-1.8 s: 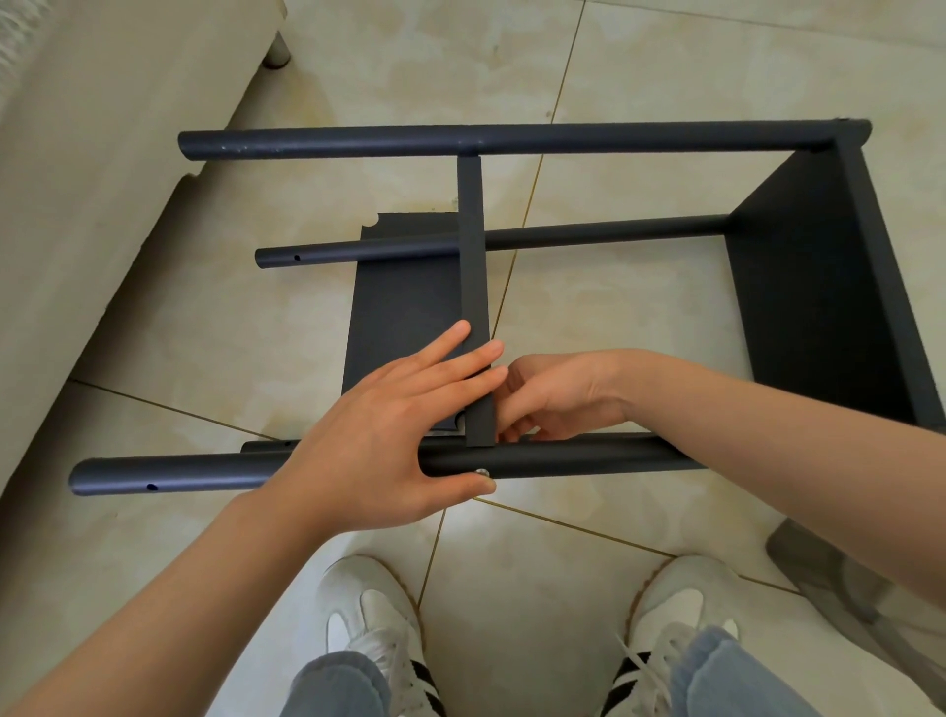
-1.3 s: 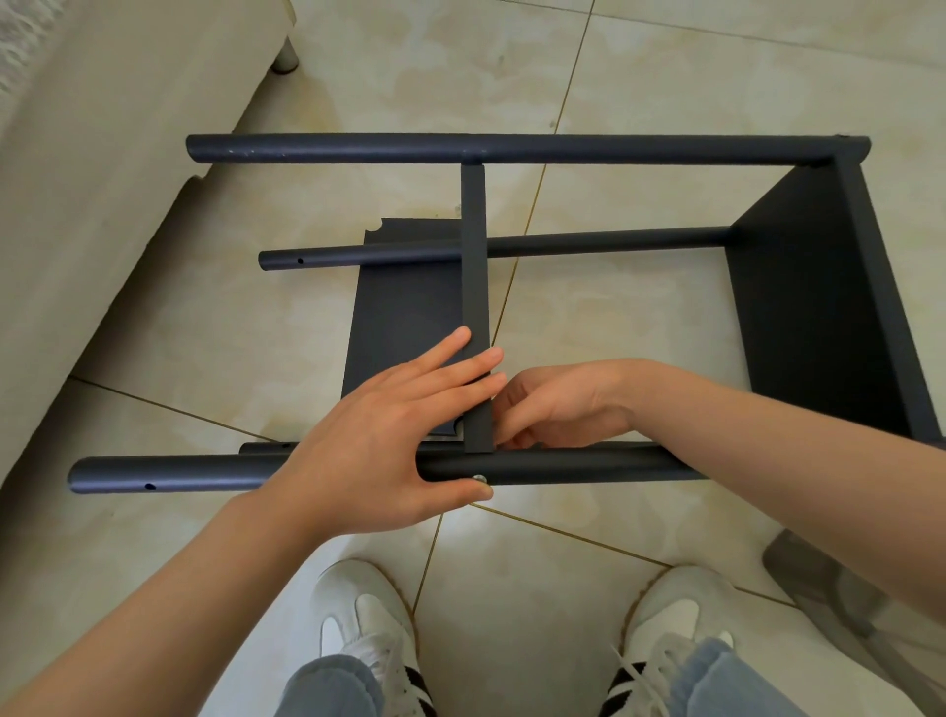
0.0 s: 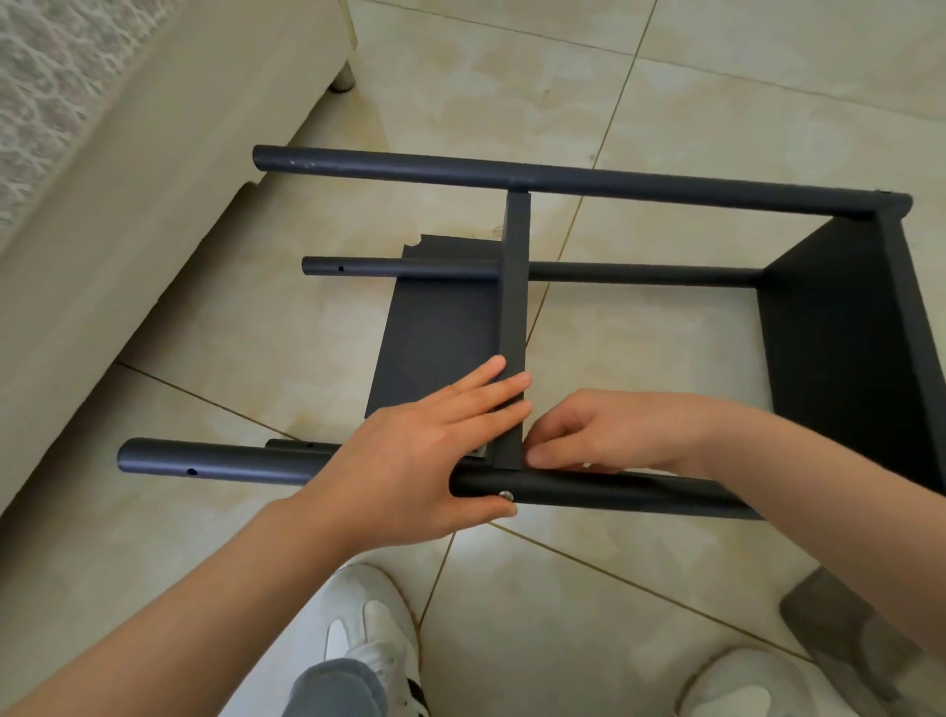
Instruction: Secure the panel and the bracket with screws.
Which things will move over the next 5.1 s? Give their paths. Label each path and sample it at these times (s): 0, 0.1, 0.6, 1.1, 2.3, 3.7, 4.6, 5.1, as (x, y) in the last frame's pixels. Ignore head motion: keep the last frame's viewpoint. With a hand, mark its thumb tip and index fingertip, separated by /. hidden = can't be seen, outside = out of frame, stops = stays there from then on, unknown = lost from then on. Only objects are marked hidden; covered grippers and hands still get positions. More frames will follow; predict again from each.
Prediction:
black shelf rack frame: (513, 331) (514, 333) (516, 360) (522, 360) (644, 171) outside outside outside
left hand: (518, 501)/(537, 395) (516, 504)/(528, 405) (479, 525)/(478, 538) (441, 460)/(444, 443) (554, 44)/(531, 10) (708, 386)/(774, 296) (480, 131)/(453, 99) outside/(897, 373)
right hand: (521, 456)/(525, 483) (531, 462)/(530, 485) (592, 492)/(568, 468) (621, 487)/(588, 441) (750, 383)/(724, 304) outside outside outside

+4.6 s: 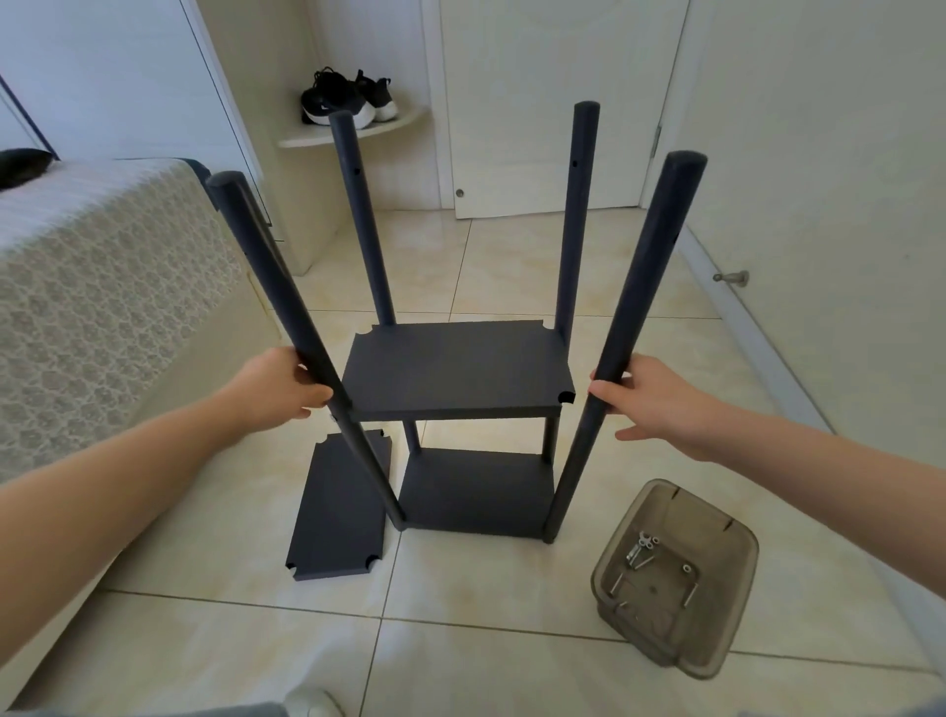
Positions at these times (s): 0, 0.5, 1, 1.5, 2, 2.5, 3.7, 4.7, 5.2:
left hand: (326, 394)/(320, 386) (489, 416)/(488, 433) (515, 403)/(511, 399) (511, 419)/(513, 411) (516, 403)/(509, 392) (517, 405)/(505, 393) (551, 434)/(529, 396) (570, 416)/(545, 387) (568, 417)/(544, 388)
right hand: (591, 384)/(595, 369) (582, 390)/(578, 375) (582, 391)/(577, 370) (590, 393)/(589, 368) (589, 400)/(589, 377) (579, 401)/(571, 372) (561, 385)/(556, 351) (637, 551)/(632, 545) (626, 612)/(616, 616)

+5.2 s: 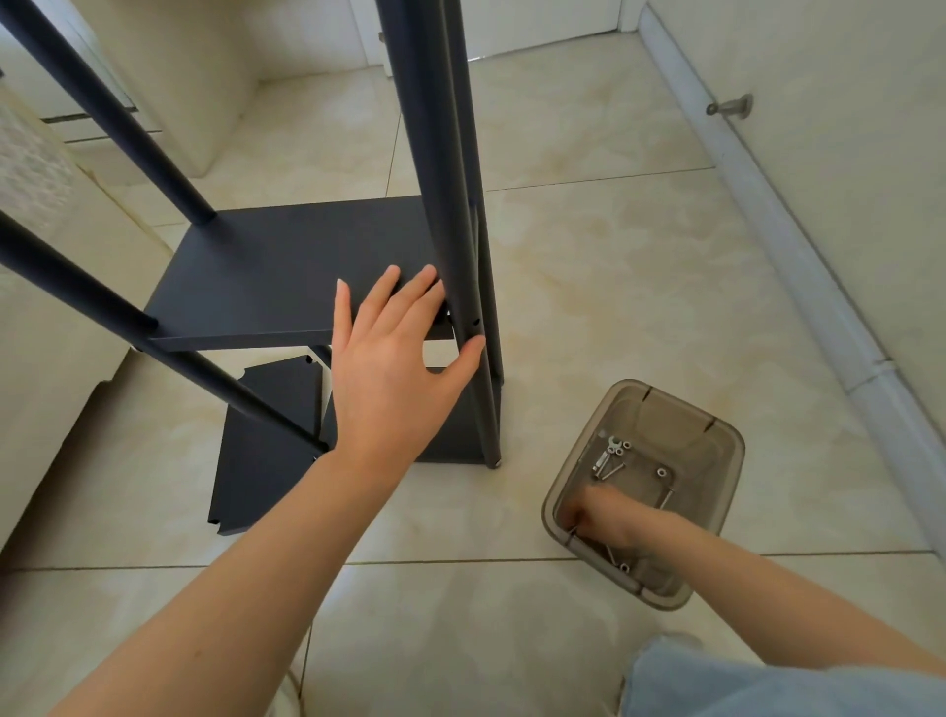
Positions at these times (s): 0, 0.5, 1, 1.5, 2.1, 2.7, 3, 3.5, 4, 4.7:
black shelf rack frame: (307, 273) (308, 274) (301, 274) (293, 274) (295, 273) (303, 275) (302, 276) (298, 276) (293, 279) (284, 283)
silver screw: hidden hidden (601, 464) (540, 380) (505, 340) (492, 341) (497, 347) (495, 341) (493, 348) (489, 349)
left hand: (474, 326)/(445, 285) (476, 328)/(447, 287) (479, 329)/(448, 296) (456, 347)/(444, 314) (406, 305)/(423, 315) (413, 305)/(418, 304) (402, 300)/(411, 302) (401, 298)/(408, 299) (407, 302)/(398, 311) (393, 301)/(386, 314)
right hand: (591, 528)/(581, 532) (602, 518)/(592, 516) (607, 483)/(612, 479) (557, 375)/(553, 375) (503, 369)/(523, 353) (489, 364)/(507, 353) (493, 359)/(509, 350) (488, 354)/(511, 342) (490, 360)/(504, 357) (483, 360)/(505, 355)

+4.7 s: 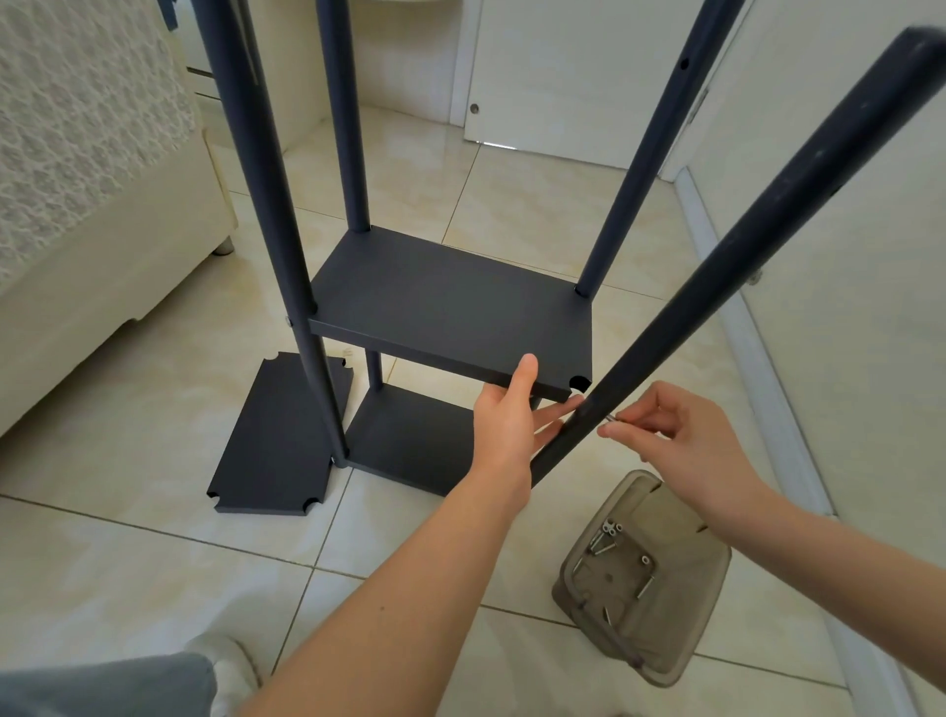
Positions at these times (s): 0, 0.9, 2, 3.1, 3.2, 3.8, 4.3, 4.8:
left hand: (538, 355)/(531, 363) (538, 354)/(531, 362) (535, 356)/(539, 356) (533, 374)/(535, 377) (534, 373)/(537, 376) (545, 388)/(542, 442) (598, 425)/(585, 374) (596, 420)/(584, 388)
right hand: (597, 425)/(620, 426) (607, 433)/(623, 432) (589, 434)/(586, 392) (576, 418)/(580, 385) (574, 419)/(585, 378) (579, 424)/(566, 357) (581, 422)/(564, 367) (576, 365)/(568, 381)

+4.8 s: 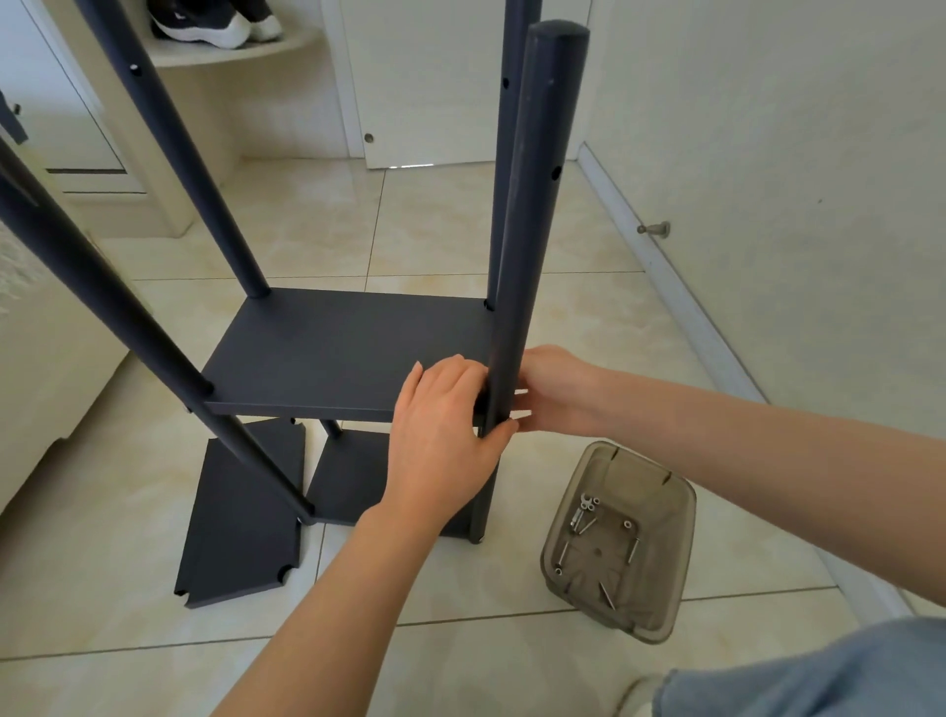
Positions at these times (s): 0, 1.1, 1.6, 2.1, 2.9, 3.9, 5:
black shelf rack frame: (355, 353) (355, 352) (376, 356) (393, 355) (394, 357) (385, 354) (265, 304)
left hand: (513, 415)/(495, 388) (508, 420)/(471, 371) (504, 419)/(469, 379) (502, 416)/(474, 376) (505, 414)/(479, 378) (508, 425)/(508, 387) (404, 305)/(390, 271)
right hand: (483, 368)/(479, 386) (565, 417)/(552, 416) (602, 551)/(595, 549) (568, 582)/(552, 579) (574, 567)/(564, 564) (557, 456)/(550, 466) (438, 333)/(430, 342)

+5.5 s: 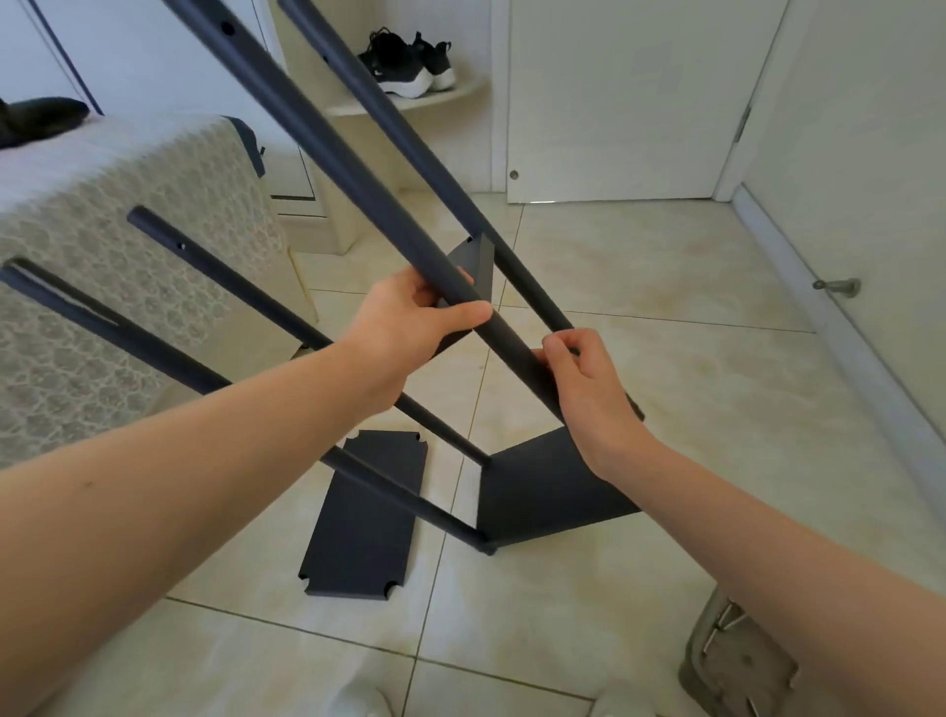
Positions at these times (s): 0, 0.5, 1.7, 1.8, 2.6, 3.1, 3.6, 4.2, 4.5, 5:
black shelf rack frame: (421, 340) (409, 375) (419, 484) (418, 488) (418, 492) (419, 489) (410, 517) (410, 528) stops
left hand: (488, 306)/(473, 275) (445, 363)/(428, 330) (427, 503)/(414, 468) (424, 508)/(415, 479) (419, 516)/(401, 457) (426, 516)/(441, 459) (420, 607)/(440, 525) (420, 616)/(428, 508) (420, 623)/(429, 514) (420, 628)/(429, 518)
right hand: (548, 338)/(540, 341) (527, 356)/(523, 356) (496, 455)/(500, 458) (495, 461)/(499, 465) (489, 480)/(492, 487) (489, 478)/(494, 487) (462, 531)/(467, 535) (422, 581)/(413, 587) stops

